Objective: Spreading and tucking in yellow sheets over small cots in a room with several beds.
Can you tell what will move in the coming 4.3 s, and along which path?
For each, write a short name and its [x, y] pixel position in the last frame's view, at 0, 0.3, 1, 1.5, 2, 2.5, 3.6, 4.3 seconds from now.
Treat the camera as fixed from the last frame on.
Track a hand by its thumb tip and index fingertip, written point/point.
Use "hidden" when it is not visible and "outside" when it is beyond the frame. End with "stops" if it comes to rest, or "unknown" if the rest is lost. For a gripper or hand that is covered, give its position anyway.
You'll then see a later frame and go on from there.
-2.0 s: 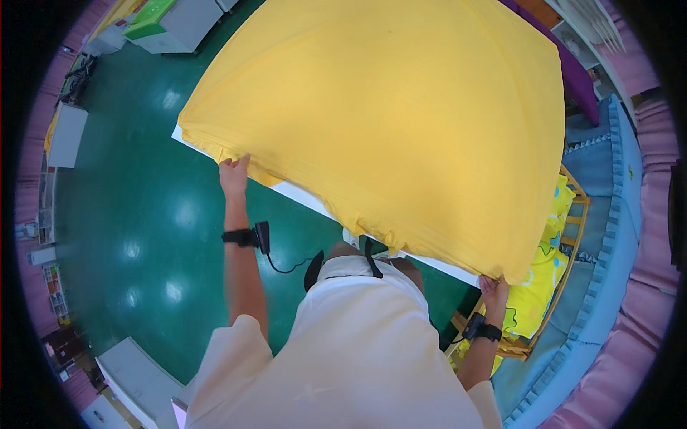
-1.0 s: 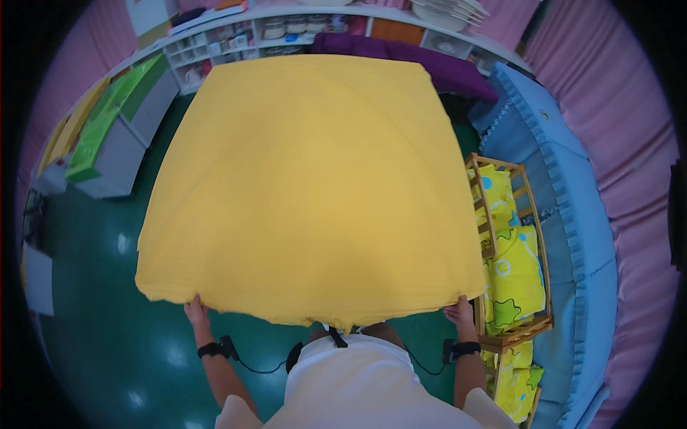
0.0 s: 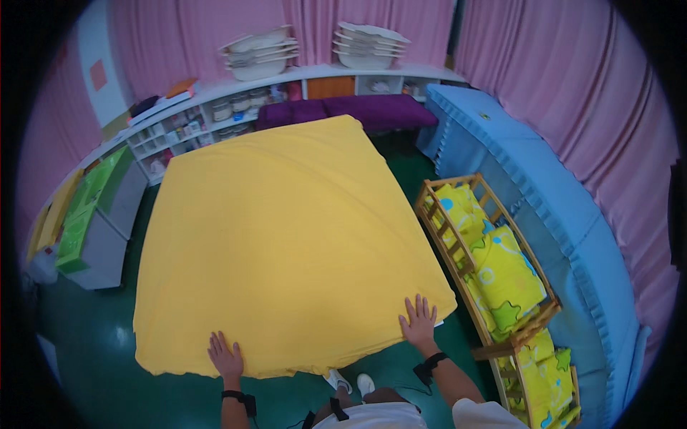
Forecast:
left hand: [235, 344]/[218, 332] [255, 391]/[232, 380] outside outside outside unknown
right hand: [401, 317]/[408, 299] [365, 343]/[368, 320] [208, 427]/[209, 424] [148, 417]/[151, 415] [97, 396]/[99, 396] [72, 378]/[74, 377] unknown

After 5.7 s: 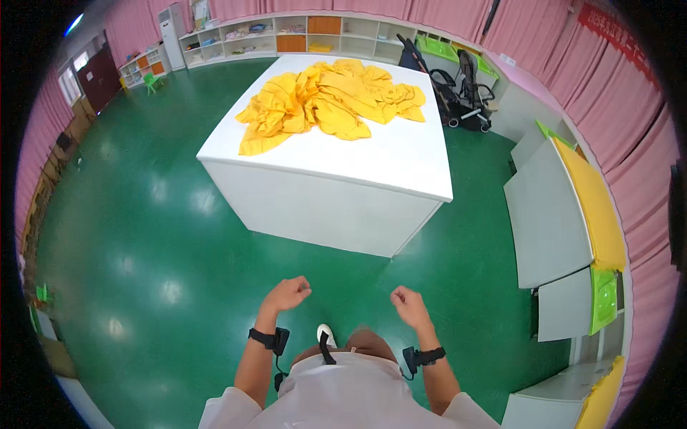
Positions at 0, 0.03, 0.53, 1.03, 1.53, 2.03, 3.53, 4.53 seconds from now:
yellow ruffled sheet: [270, 114] [270, 114] [270, 114] [270, 114] [270, 114] [270, 114] [280, 154] [282, 143]
left hand: [309, 290]/[305, 286] [309, 281]/[306, 277] [326, 179]/[323, 169] [338, 145]/[339, 129] [336, 128]/[337, 126] [323, 136]/[326, 127] [263, 149]/[262, 150] [186, 244]/[181, 237]
right hand: [394, 294]/[395, 295] [394, 286]/[395, 286] [380, 185]/[380, 184] [360, 177]/[372, 167] [361, 176]/[370, 167] [364, 170]/[369, 164] [358, 164]/[372, 163] [348, 126]/[344, 121]

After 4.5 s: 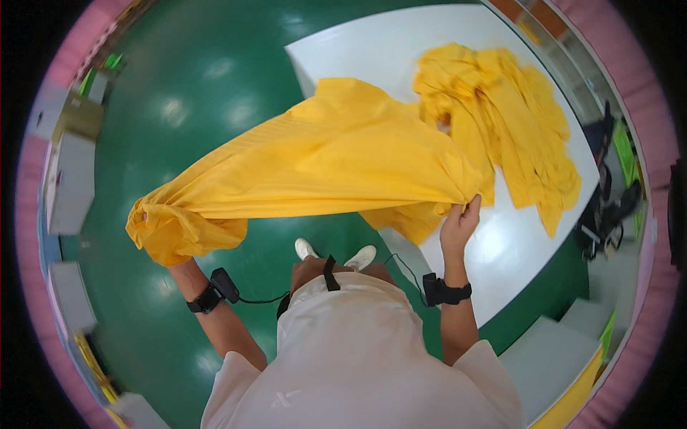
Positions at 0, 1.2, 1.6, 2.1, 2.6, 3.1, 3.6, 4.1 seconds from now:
yellow ruffled sheet: [327, 161] [205, 214] [195, 226] [146, 224] [119, 212] [97, 211] [81, 214] [70, 217]
left hand: [146, 218]/[150, 199] [182, 309]/[176, 302] [199, 316]/[195, 320] [149, 294]/[147, 301] [116, 272]/[116, 277] [100, 263]/[99, 267] [80, 255]/[81, 261] [72, 257]/[72, 265]
right hand: [458, 197]/[461, 183] [234, 111]/[233, 110] [195, 133]/[192, 130] [146, 151]/[145, 149] [119, 159]/[118, 157] [95, 167]/[94, 166] [83, 173]/[83, 171] [71, 184]/[71, 182]

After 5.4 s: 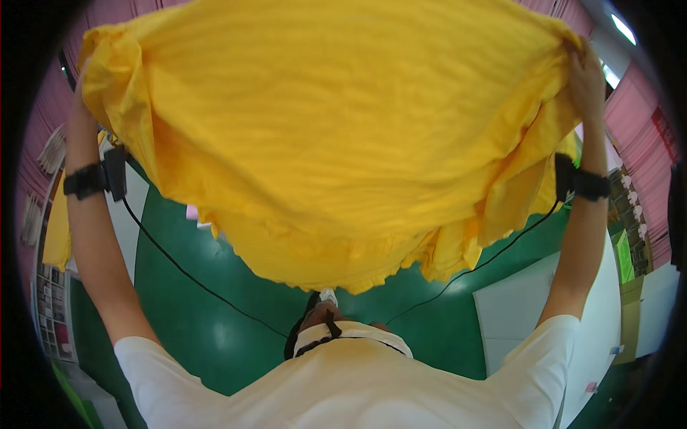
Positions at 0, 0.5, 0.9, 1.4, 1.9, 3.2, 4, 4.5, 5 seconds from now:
yellow ruffled sheet: [338, 129] [338, 120] [338, 115] [337, 112] [333, 131] [327, 141] [281, 155] [270, 151] [276, 132]

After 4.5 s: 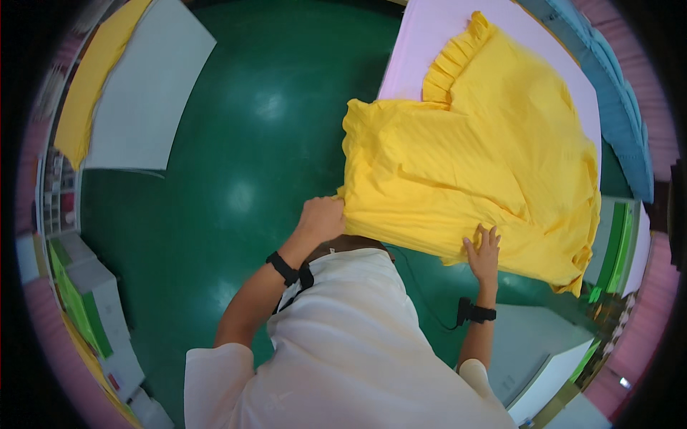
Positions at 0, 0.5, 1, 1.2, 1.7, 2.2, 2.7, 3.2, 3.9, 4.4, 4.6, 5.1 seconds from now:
yellow ruffled sheet: [483, 166] [497, 141] [501, 132] [503, 135] [504, 144] [518, 94] [508, 90] [495, 86] [486, 90] [487, 59] [485, 48] [477, 52]
left hand: [337, 214]/[334, 211] [285, 161]/[281, 157] [282, 94]/[281, 92] [324, 66]/[323, 65] [455, 4]/[455, 10] [504, 44]/[498, 50] [462, 0]/[463, 6] outside [452, 6]/[454, 17] outside outside outside
right hand: [466, 239]/[481, 225] [392, 195]/[425, 198] [360, 189]/[373, 185] [361, 195]/[372, 191] [351, 200]/[358, 198] [364, 94]/[355, 95] [424, 108]/[425, 103] [429, 97]/[432, 100] [382, 63]/[384, 76] [396, 55]/[396, 66] [403, 45]/[403, 55] [404, 39]/[403, 47]

